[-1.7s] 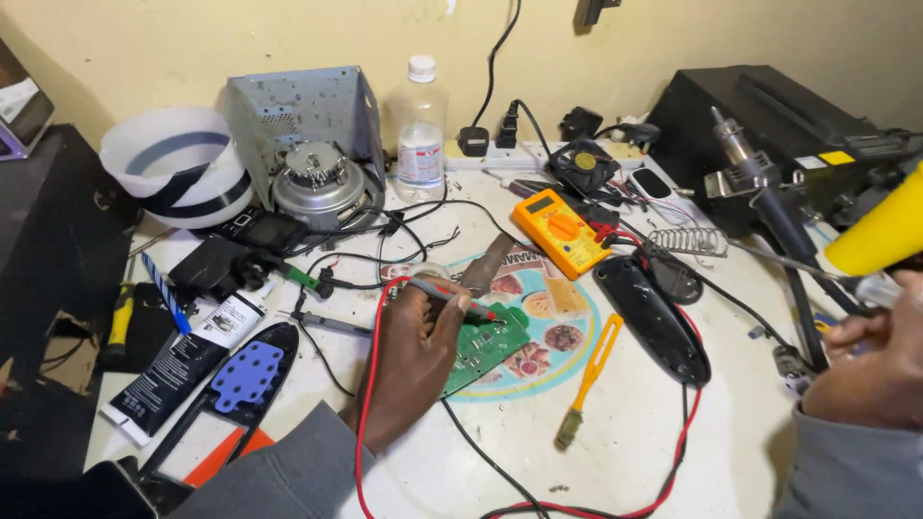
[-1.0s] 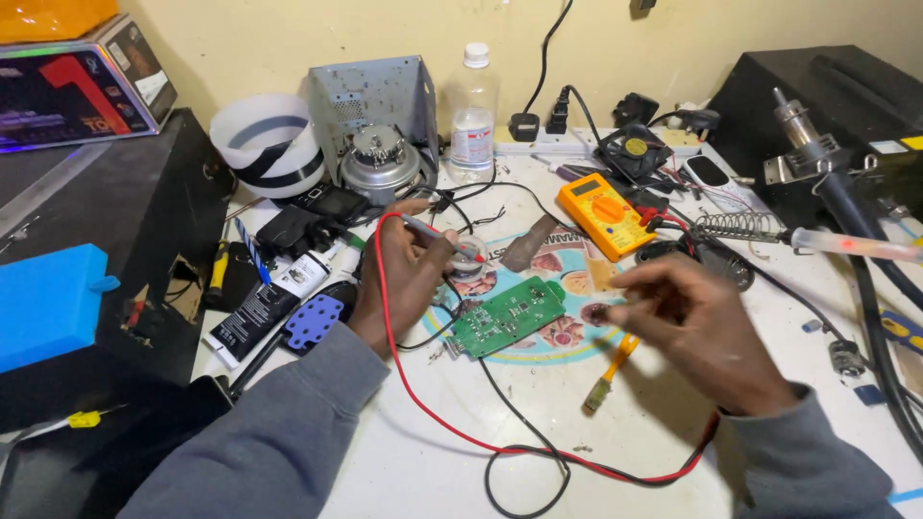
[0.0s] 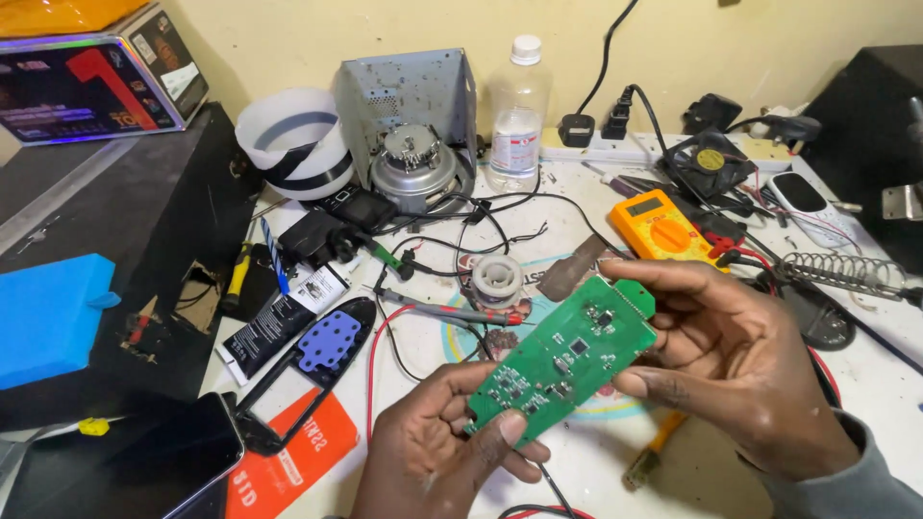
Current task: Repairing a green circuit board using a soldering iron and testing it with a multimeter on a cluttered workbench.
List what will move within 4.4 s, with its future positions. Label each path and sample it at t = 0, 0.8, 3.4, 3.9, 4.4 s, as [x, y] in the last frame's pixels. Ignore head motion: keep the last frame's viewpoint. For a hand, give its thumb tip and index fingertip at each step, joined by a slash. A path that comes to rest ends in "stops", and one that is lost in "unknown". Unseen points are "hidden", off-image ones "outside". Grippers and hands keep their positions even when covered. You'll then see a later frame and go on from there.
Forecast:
green circuit board: [562, 358] [566, 376] [572, 382] [575, 394] [577, 392]
left hand: [520, 414]/[517, 364] [541, 456]/[536, 424] unknown
right hand: [620, 390]/[612, 270] [624, 332]/[585, 279] [642, 311]/[581, 310] [652, 303]/[582, 312] [665, 297]/[585, 311]

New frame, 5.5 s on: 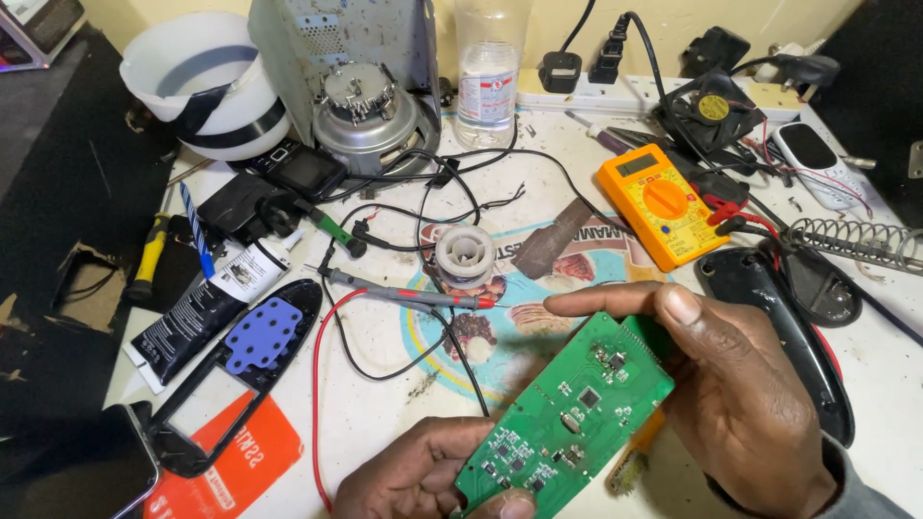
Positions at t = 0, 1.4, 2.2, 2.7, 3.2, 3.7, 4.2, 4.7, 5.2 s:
green circuit board: [567, 414] [570, 412] [564, 408] [574, 420] [568, 416] [506, 367] [552, 352] stops
yellow-handled brush: [648, 431] [648, 431] [648, 431] [648, 431] [648, 431] [648, 431] [615, 422] [662, 213] [689, 197]
clear plastic bottle with white cap: [487, 66] [487, 66] [487, 66] [487, 66] [487, 66] [487, 66] [487, 66] [487, 66] [496, 43]
left hand: [530, 513]/[527, 438] [510, 503]/[527, 435] outside/[530, 430] [526, 444]/[568, 440] [542, 493]/[550, 456] [486, 429]/[480, 357] [511, 432]/[504, 356] [480, 169]/[447, 110] [539, 69]/[451, 17]
right hand: [680, 292]/[564, 306] [686, 290]/[565, 307] [675, 293]/[587, 312] [685, 300]/[597, 326] [675, 304]/[597, 321] [710, 352]/[640, 334] [674, 403]/[650, 376] [698, 238]/[684, 227] [720, 245]/[699, 240]

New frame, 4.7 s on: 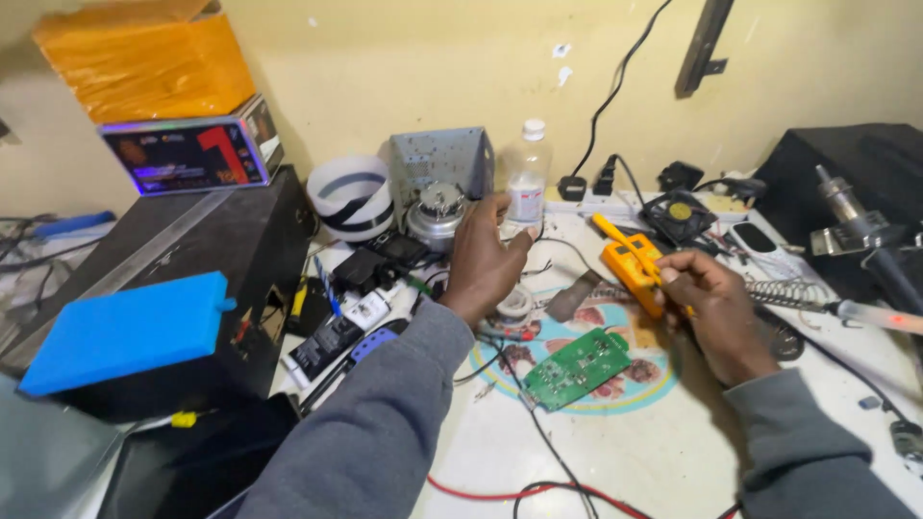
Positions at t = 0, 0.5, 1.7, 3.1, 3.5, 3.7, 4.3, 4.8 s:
yellow-handled brush: [637, 257] [656, 249] [647, 264] [638, 268] [638, 268] [638, 267] [645, 264] [685, 249]
clear plastic bottle with white cap: [528, 179] [535, 169] [498, 239] [498, 276] [498, 277] [497, 276] [511, 234] [546, 156]
left hand: [533, 233]/[513, 203] [562, 183]/[509, 155] [527, 204]/[520, 201] [545, 249]/[515, 266] [547, 252]/[526, 272] [545, 250]/[522, 268] [543, 213]/[540, 215] [564, 165]/[523, 131]
right hand: [665, 276]/[658, 271] [683, 284]/[670, 282] [655, 280]/[648, 272] [653, 281]/[643, 276] [653, 281]/[643, 275] [653, 281]/[643, 275] [659, 279]/[649, 271] [699, 268]/[692, 254]

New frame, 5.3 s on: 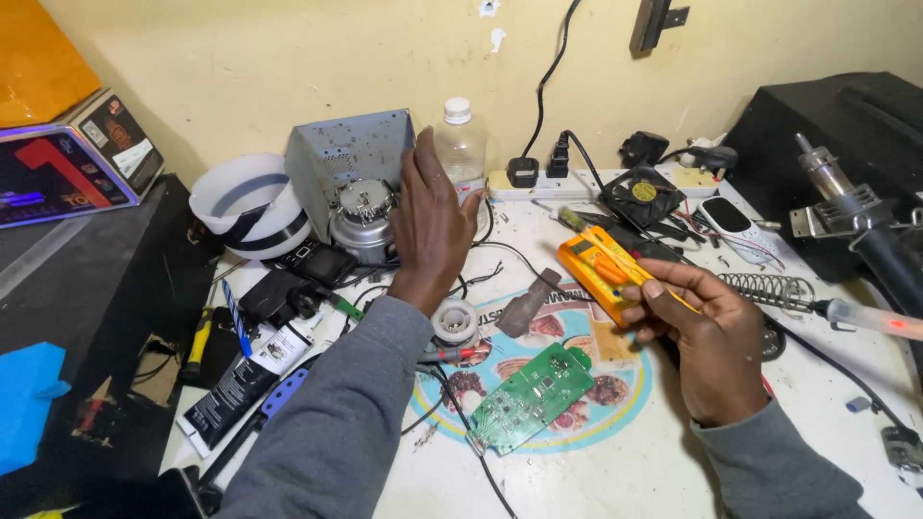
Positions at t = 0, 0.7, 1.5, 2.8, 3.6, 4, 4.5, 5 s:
green circuit board: [531, 398] [512, 374] [513, 374] [515, 370] [518, 372] [517, 371] [510, 345] [525, 384]
yellow-handled brush: [625, 261] [603, 301] [564, 344] [548, 359] [543, 377] [569, 344] [583, 313] [552, 316]
left hand: [482, 192]/[429, 131] [524, 416]/[507, 345] [503, 412]/[503, 344] [515, 415]/[506, 353] [511, 411]/[505, 347] [516, 416]/[508, 348] [524, 384]/[492, 315] [555, 393]/[560, 351]
right hand: [643, 288]/[640, 267] [634, 317]/[621, 296] [591, 345]/[595, 349] [582, 348]/[589, 356] [582, 355]/[587, 362] [596, 343]/[606, 348] [597, 320]/[581, 304] [558, 345]/[553, 334]

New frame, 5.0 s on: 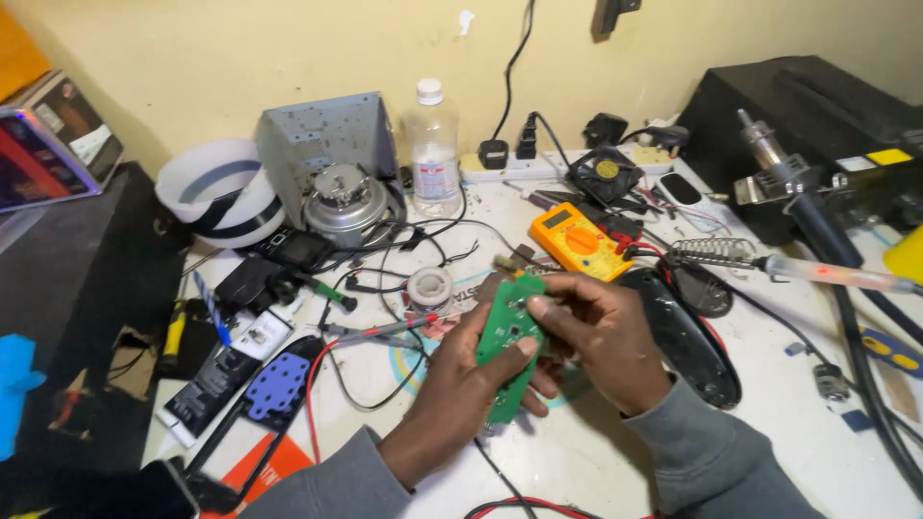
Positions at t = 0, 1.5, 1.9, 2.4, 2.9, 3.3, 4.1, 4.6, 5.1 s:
green circuit board: [508, 343] [537, 379] [552, 393] [552, 396] [555, 397] [562, 402] [564, 405] [561, 399] [506, 329]
soldering iron with translucent handle: [773, 265] [719, 414] [733, 423] [720, 442] [738, 445] [729, 439] [709, 431] [701, 431] [713, 420]
yellow-handled brush: [531, 274] [553, 287] stops
left hand: [538, 340]/[539, 306] [498, 329]/[542, 306] [514, 350]/[553, 327] [513, 356]/[549, 333] [516, 356]/[552, 330] [525, 367]/[557, 335] [529, 373]/[564, 339] [530, 377]/[553, 323] [530, 348]/[505, 283]
right hand: [537, 301]/[532, 293] [745, 448]/[749, 406] [798, 446]/[765, 412] [767, 459]/[760, 413] [785, 433]/[749, 461] [772, 430]/[747, 450] [741, 421]/[731, 438] [727, 427]/[730, 444] [752, 408]/[736, 424]

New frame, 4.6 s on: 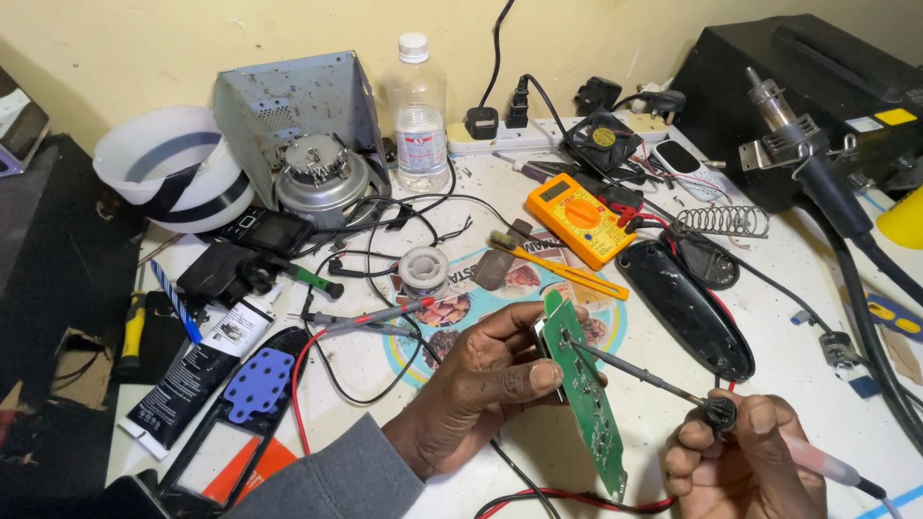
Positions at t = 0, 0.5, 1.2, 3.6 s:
green circuit board: [584, 394] [523, 320] [540, 337] [546, 372]
soldering iron with translucent handle: [721, 414] [735, 402] [751, 402] [704, 421]
left hand: [552, 373]/[568, 309] [552, 341]/[518, 267] [493, 311]/[517, 275] [510, 301]/[558, 281]
right hand: [749, 409]/[749, 426] [778, 389]/[759, 405] [732, 384]/[714, 437] [769, 428]/[726, 403]

